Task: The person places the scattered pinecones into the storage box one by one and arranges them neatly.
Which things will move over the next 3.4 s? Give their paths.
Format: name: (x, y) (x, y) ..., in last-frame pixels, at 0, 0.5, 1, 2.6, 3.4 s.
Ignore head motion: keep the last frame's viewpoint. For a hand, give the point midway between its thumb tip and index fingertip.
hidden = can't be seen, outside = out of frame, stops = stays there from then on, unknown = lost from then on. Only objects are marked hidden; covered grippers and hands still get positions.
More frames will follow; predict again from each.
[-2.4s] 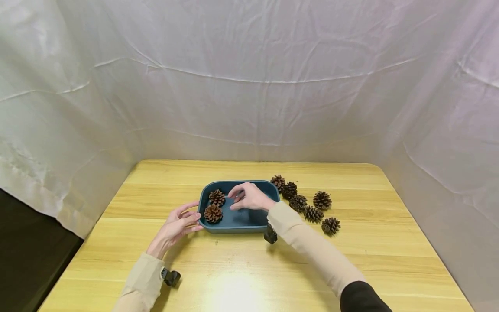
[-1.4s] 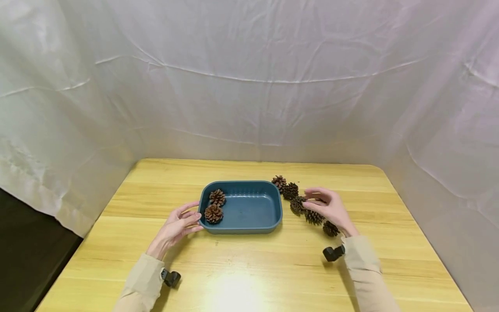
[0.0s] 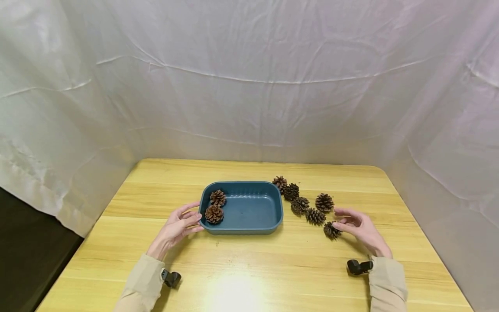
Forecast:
brown pinecone: (332, 230) (332, 230) (333, 230) (326, 211) (304, 197)
right hand: (336, 218) (334, 222) (334, 224) (329, 212) (305, 195)

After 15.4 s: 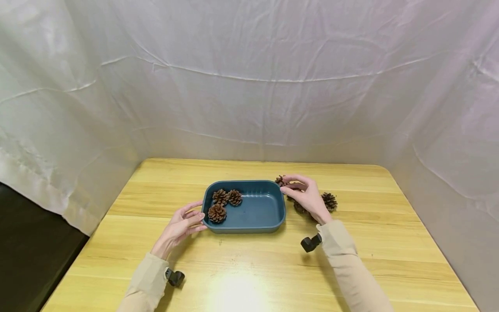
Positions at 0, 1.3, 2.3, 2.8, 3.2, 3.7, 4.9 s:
right hand: (284, 183) (320, 196) (321, 211) (321, 215) (321, 216) (322, 214) (324, 204)

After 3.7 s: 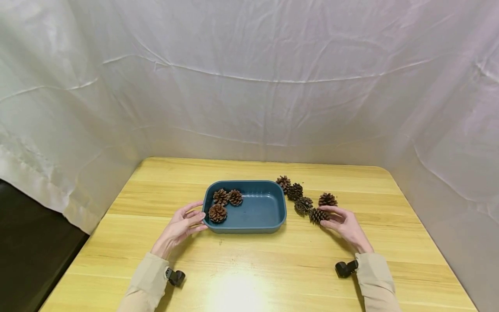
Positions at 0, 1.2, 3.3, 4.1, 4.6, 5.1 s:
brown pinecone: (319, 216) (321, 208) (299, 183) (276, 189) (264, 191) (254, 194)
right hand: (322, 215) (325, 205) (298, 180) (275, 184) (262, 189) (253, 193)

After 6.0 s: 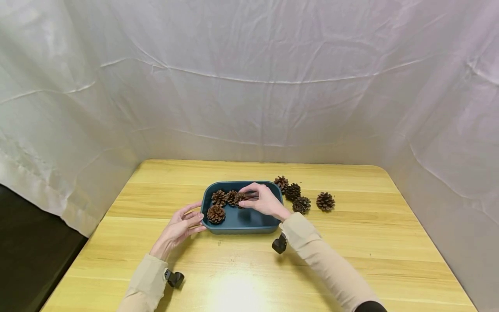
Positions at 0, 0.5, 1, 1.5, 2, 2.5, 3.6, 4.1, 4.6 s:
brown pinecone: (242, 200) (239, 202) (238, 205) (237, 209) (236, 210) (235, 211) (234, 212) stops
right hand: (241, 198) (237, 201) (235, 204) (234, 207) (232, 207) stops

